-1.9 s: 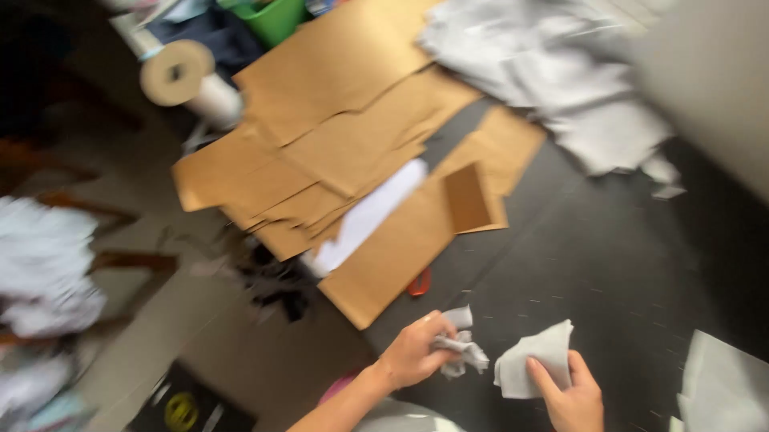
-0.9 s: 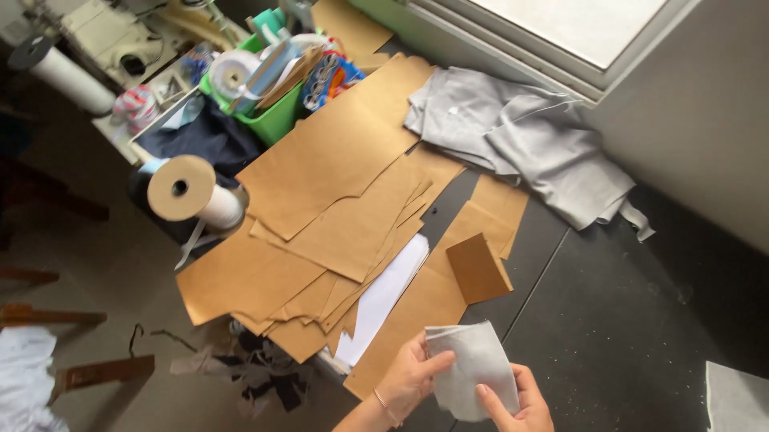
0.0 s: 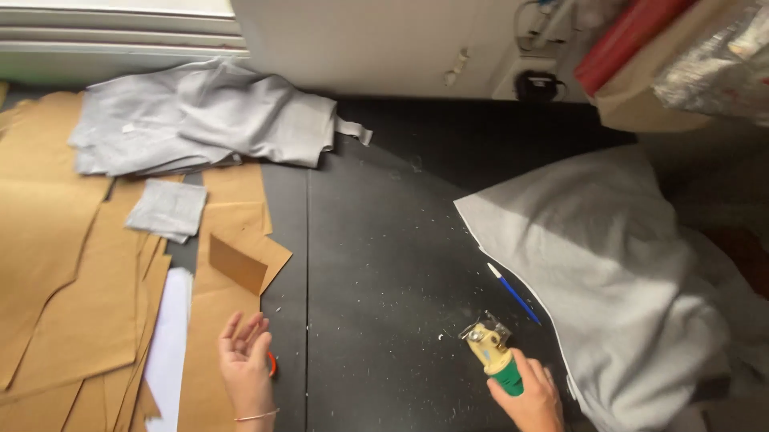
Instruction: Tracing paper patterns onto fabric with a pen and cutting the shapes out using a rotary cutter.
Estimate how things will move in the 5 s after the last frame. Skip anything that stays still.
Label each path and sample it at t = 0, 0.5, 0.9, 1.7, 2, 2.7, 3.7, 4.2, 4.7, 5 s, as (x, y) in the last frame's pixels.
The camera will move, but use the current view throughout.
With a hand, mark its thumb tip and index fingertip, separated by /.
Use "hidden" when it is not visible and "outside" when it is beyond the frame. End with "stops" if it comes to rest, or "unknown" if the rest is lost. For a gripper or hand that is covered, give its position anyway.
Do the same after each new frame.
green electric rotary cutter: (499, 362) (381, 332) (362, 305) stops
large grey fabric sheet: (601, 282) (601, 282) (601, 282) (601, 282) (622, 275) (607, 228) (622, 198) (633, 177) (601, 238) (551, 241)
left hand: (265, 334)/(241, 313) (331, 389)/(320, 371) (333, 350)/(328, 337) (528, 319)/(511, 307) (578, 251)/(574, 269) (512, 173)/(503, 159) unknown
right hand: (490, 383)/(510, 350) (366, 354)/(391, 312) (448, 290)/(453, 271) (575, 327)/(573, 319) (731, 398)/(726, 390) (758, 356)/(742, 353) (716, 304)/(710, 311) outside unknown

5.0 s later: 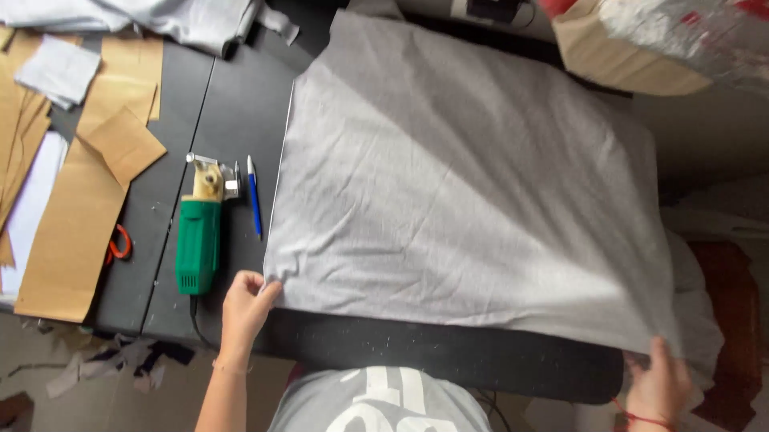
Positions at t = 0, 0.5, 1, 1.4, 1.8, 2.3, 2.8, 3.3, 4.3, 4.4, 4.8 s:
blue pen with white cap: (255, 198) (255, 198) (255, 198) (255, 198) (255, 198) (263, 187) (278, 197) (288, 214) (133, 255) (142, 263) (92, 285)
large grey fabric sheet: (469, 198) (453, 200) (459, 190) stops
left hand: (277, 285)/(262, 289) (259, 287)/(245, 274) (348, 279)/(352, 255) (302, 290)/(275, 262) (98, 328)/(108, 315) outside outside outside outside outside (9, 251)/(29, 245)
right hand: (656, 353)/(664, 344) (616, 359)/(604, 371) (565, 321)/(568, 319) (421, 344)/(429, 306) (272, 252)/(275, 234) (274, 220)/(287, 201) (268, 213)/(275, 223) (276, 208)/(274, 234) (127, 266)/(129, 279) (136, 270)/(136, 281) (59, 332)/(112, 278)

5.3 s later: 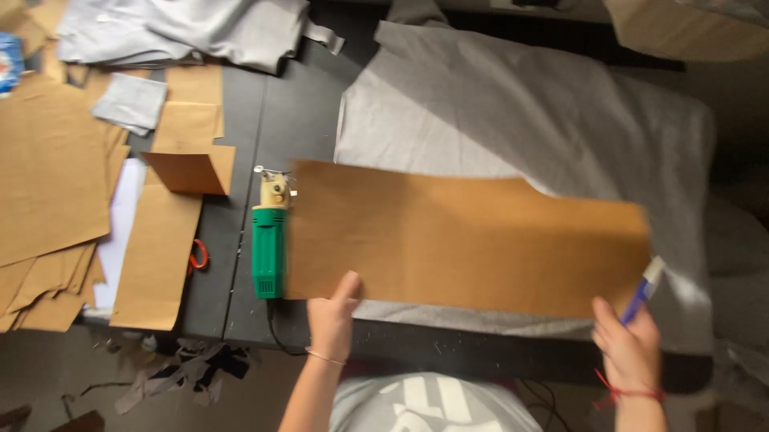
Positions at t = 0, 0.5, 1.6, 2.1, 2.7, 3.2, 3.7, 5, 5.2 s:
blue pen with white cap: (640, 294) (606, 305) (613, 311) (612, 312) (618, 313) (606, 314) (609, 319) (627, 320) (617, 317)
long brown paper pattern: (469, 242) (489, 264) (463, 268) (470, 269) (472, 269) (460, 273) stops
left hand: (354, 279)/(349, 276) (342, 293)/(330, 291) (327, 295)/(319, 300) (326, 298)/(318, 303) (329, 298)/(318, 302) (337, 297)/(334, 295) (404, 312)/(385, 269) (577, 311)/(593, 281) (551, 305)/(565, 281)
right hand: (593, 305)/(617, 314) (584, 315)/(597, 323) (591, 325)/(597, 326) (589, 328)/(598, 329) (593, 333)/(603, 330) (585, 330)/(597, 330) (583, 330)/(603, 331) (589, 325)/(601, 327) (587, 326)/(596, 328)

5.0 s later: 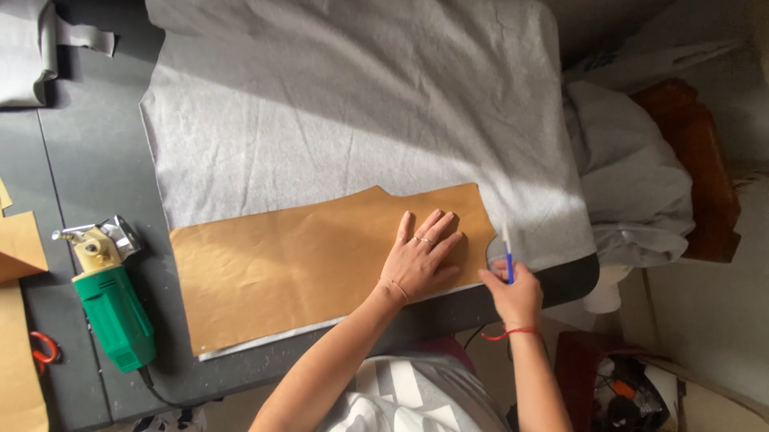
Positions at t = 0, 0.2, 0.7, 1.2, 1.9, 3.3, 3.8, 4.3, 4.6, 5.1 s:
blue pen with white cap: (508, 256) (504, 252) (514, 247) (513, 247) (506, 249) (225, 235) (252, 217) (400, 187) (409, 202) (518, 186)
long brown paper pattern: (336, 264) (341, 263) (357, 254) (353, 253) (343, 260) (336, 260) stops
left hand: (457, 267)/(462, 233) (430, 270)/(435, 244) (287, 335)/(280, 317) (280, 334)/(276, 320) (270, 326)/(242, 294) (255, 296)/(200, 249) (247, 292)/(188, 242) (270, 291)/(208, 242) (350, 273)/(351, 235) (425, 256)/(427, 212)
right hand: (478, 270)/(492, 266) (481, 269)/(492, 266) (492, 265)/(498, 267) (489, 263)/(496, 265) (482, 265)/(490, 265) (198, 240)/(195, 232) (228, 222)/(228, 216) (376, 186)/(377, 183) (387, 195)/(387, 190) (495, 181)/(493, 179)

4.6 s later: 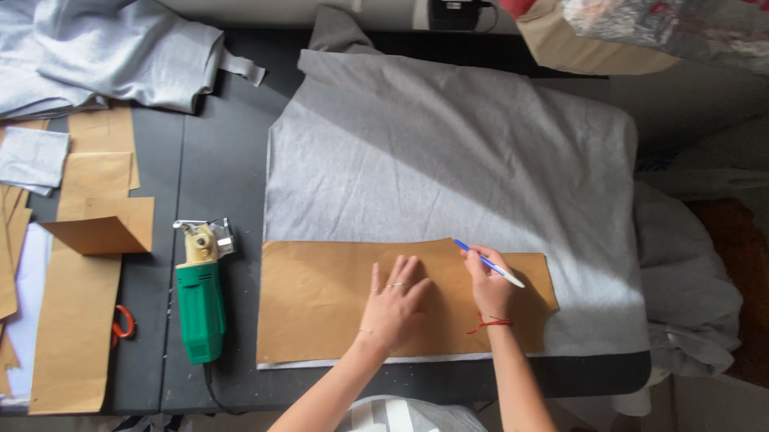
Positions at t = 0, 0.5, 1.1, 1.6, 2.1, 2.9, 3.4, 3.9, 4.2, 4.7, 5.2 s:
blue pen with white cap: (489, 263) (583, 271) (589, 343) (558, 383) (596, 356) (591, 344) (588, 337) stops
long brown paper pattern: (406, 300) (406, 300) (406, 300) (406, 300) (406, 300) (579, 407) outside outside outside hidden hidden
left hand: (416, 315)/(426, 280) (487, 315)/(498, 275) (520, 308)/(553, 288) (547, 340)/(560, 293) (503, 350)/(519, 310) (539, 375)/(542, 399) outside outside outside (124, 380)/(158, 363) (163, 346)/(180, 322)
right hand: (472, 252)/(470, 248) (571, 262)/(567, 259) (589, 320)/(586, 315) (563, 364)/(564, 355) (591, 340)/(597, 360) outside outside outside outside (166, 393)/(202, 354) (187, 340)/(221, 290)

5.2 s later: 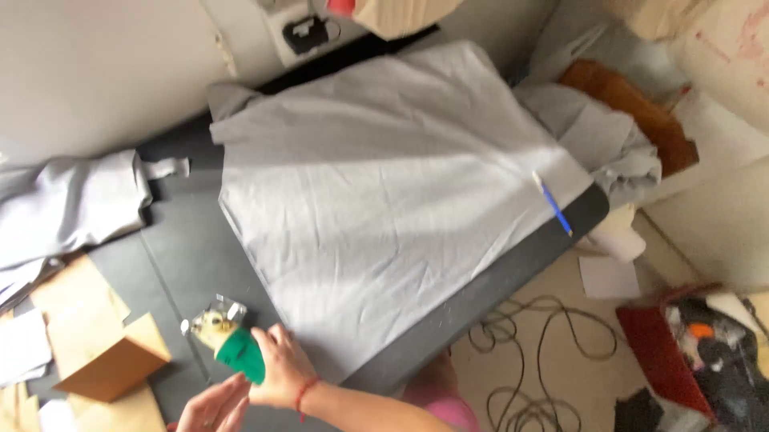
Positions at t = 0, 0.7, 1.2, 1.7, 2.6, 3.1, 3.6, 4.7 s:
green electric rotary cutter: (236, 346) (597, 257) (590, 236) (561, 223) (559, 194) (524, 164) (532, 140) (471, 154)
left hand: (233, 409)/(236, 384) (520, 232)/(524, 219) (524, 225)/(530, 217) (516, 227)/(524, 220) (513, 225)/(522, 218) (589, 257)/(584, 231) (550, 250)/(548, 252) (541, 265)/(532, 265)
right hand: (250, 383)/(255, 330) (600, 272)/(599, 261) (587, 245)/(585, 236) (548, 223)/(556, 217) (553, 200)/(554, 192) (518, 173)/(521, 166) (544, 151)/(526, 142) (493, 154)/(471, 153)

